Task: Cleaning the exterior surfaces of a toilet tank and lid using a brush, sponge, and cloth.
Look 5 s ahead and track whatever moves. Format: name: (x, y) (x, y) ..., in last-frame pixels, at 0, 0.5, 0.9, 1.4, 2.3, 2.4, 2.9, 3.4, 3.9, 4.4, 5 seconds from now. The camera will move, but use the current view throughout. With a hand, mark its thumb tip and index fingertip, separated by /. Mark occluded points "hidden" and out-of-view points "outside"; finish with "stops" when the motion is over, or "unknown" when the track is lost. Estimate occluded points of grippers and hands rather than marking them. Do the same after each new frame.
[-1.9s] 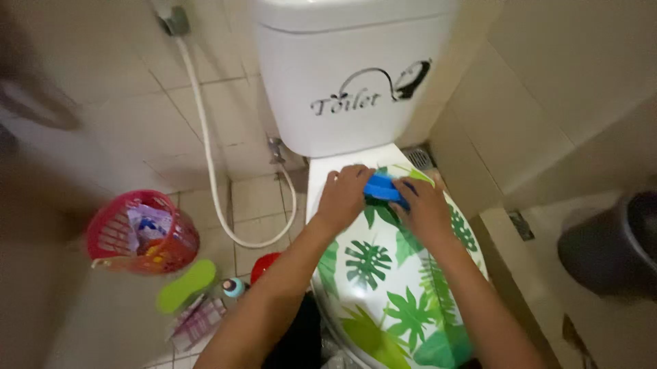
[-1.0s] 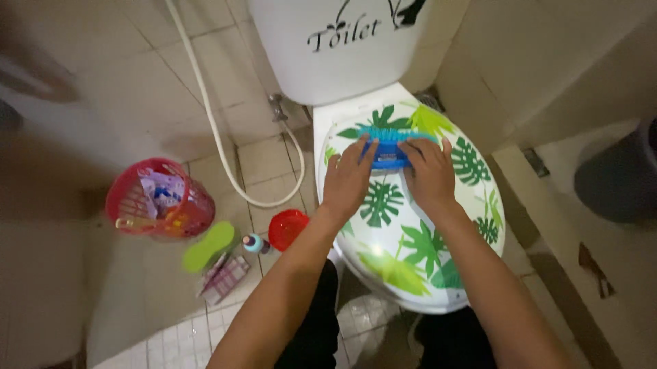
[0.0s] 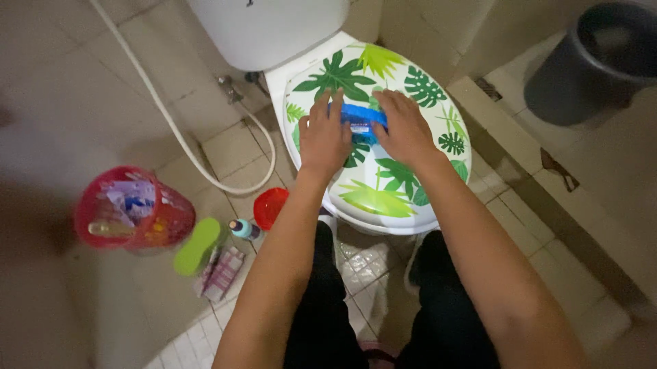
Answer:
blue scrub brush: (361, 120) (337, 120) (267, 145) (176, 207) (161, 290) (166, 292) (170, 306) stops
lime green sponge: (197, 246) (197, 246) (197, 246) (197, 246) (197, 246) (197, 246) (184, 241) (189, 241) (178, 247) (208, 193) (327, 106)
left hand: (347, 126)/(337, 88) (327, 125)/(323, 94) (252, 154)/(247, 128) (156, 220)/(150, 200) (147, 305)/(139, 291) (153, 309)/(145, 292) (174, 272)/(153, 257) (183, 261)/(157, 243) (170, 265)/(143, 256) (201, 218)/(162, 197) (302, 140)/(298, 87)
right hand: (375, 125)/(376, 92) (347, 121)/(345, 110) (275, 139)/(267, 124) (183, 199)/(165, 192) (151, 293)/(140, 289) (153, 295)/(140, 291) (180, 261)/(163, 248) (208, 253)/(169, 238) (176, 257)/(155, 247) (226, 197)/(191, 172) (349, 128)/(339, 81)

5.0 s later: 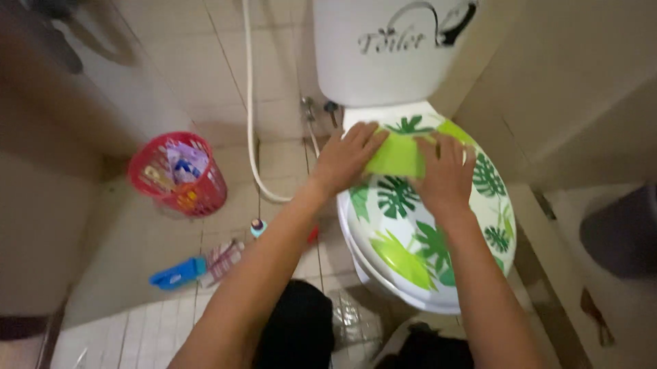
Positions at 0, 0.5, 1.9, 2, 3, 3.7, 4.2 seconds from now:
lime green sponge: (396, 156) (395, 165) (389, 121) (387, 114) (382, 54) (366, 77) (380, 45)
left hand: (367, 173)/(385, 131) (382, 194)/(391, 149) (374, 105)/(380, 71) (365, 102)/(370, 64) (349, 84)/(342, 46) (344, 88)/(334, 49) (347, 92)/(334, 54)
right hand: (410, 179)/(418, 139) (412, 185)/(419, 154) (382, 123)/(398, 82) (374, 113)/(386, 70) (367, 55)/(366, 21) (354, 65)/(346, 43) (368, 37)/outside

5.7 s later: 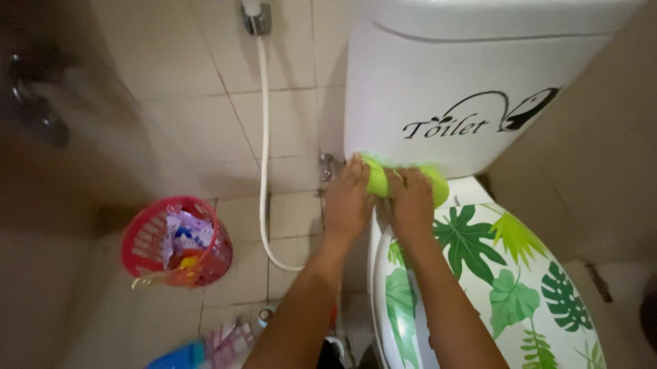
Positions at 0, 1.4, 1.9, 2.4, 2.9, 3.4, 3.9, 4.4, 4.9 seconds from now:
lime green sponge: (395, 180) (397, 169) (403, 176) (399, 170) (399, 172) (411, 171) (425, 170) (417, 153) (459, 117)
left hand: (372, 197)/(365, 164) (383, 192)/(365, 148) (387, 191)/(368, 164) (387, 178)/(367, 152) (383, 187)/(364, 157) (390, 186)/(374, 154) (387, 178)/(380, 162) (368, 169)/(361, 155) (408, 176)/(382, 131)
right hand: (385, 195)/(388, 169) (400, 189)/(426, 159) (402, 191)/(420, 168) (401, 186)/(421, 162) (396, 188)/(414, 164) (387, 191)/(441, 158) (397, 206)/(449, 153) (388, 194)/(404, 141) (432, 156)/(462, 109)

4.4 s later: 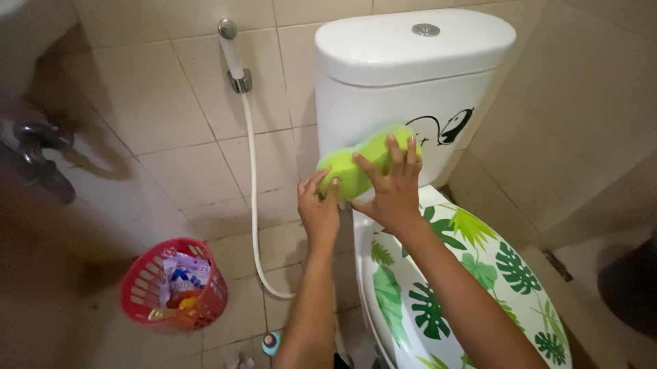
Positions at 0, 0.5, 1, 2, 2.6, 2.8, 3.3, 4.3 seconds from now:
lime green sponge: (369, 164) (393, 134) (394, 144) (398, 149) (416, 130) (406, 167) (414, 145) (440, 117)
left hand: (334, 181)/(327, 172) (363, 181)/(338, 150) (370, 183)/(360, 161) (376, 189)/(364, 166) (379, 190)/(372, 165) (388, 193)/(382, 165) (396, 189)/(383, 160) (400, 195)/(390, 162)
right hand: (353, 200)/(356, 156) (381, 165)/(392, 128) (385, 174)/(391, 138) (391, 175)/(398, 142) (405, 154)/(420, 118) (399, 192)/(403, 162) (406, 172)/(414, 138) (430, 145)/(447, 107)

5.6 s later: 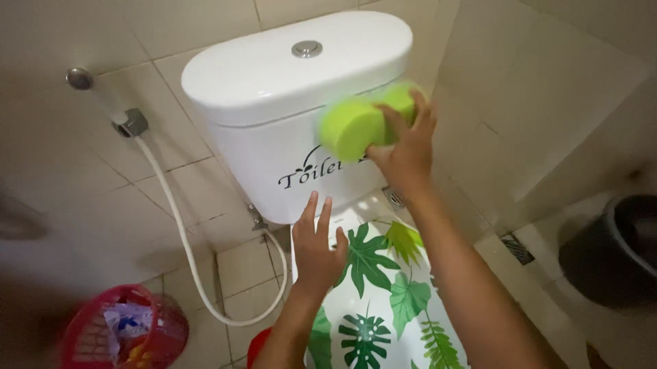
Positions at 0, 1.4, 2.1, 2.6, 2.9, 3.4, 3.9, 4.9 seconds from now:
lime green sponge: (372, 122) (389, 140) (318, 194) (254, 184) (230, 177) (234, 191) (270, 236) (264, 194)
left hand: (339, 230)/(327, 200) (368, 171)/(380, 137) (296, 220)/(291, 190) (231, 206)/(221, 176) (204, 194)/(186, 172) (225, 193)/(205, 178) (269, 244)/(260, 231) (276, 245)/(232, 216)
right hand: (369, 153)/(379, 111) (384, 168)/(396, 127) (332, 213)/(335, 176) (272, 204)/(259, 168) (262, 206)/(235, 170) (253, 219)/(227, 197) (284, 255)/(267, 237) (302, 206)/(273, 178)

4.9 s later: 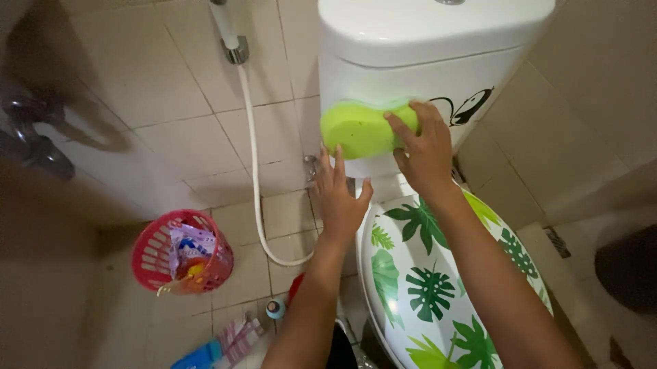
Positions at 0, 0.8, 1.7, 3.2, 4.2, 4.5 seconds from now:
lime green sponge: (372, 129) (368, 97) (352, 168) (359, 171) (368, 176) (366, 168)
left hand: (368, 182)/(337, 146) (357, 181)/(326, 146) (347, 180)/(324, 163) (339, 177)/(316, 159) (347, 182)/(330, 162) (335, 173)/(325, 154)
right hand: (403, 147)/(390, 112) (404, 122)/(390, 83) (376, 191)/(376, 162) (374, 186)/(382, 162) (382, 186)/(390, 165) (382, 181)/(389, 160)

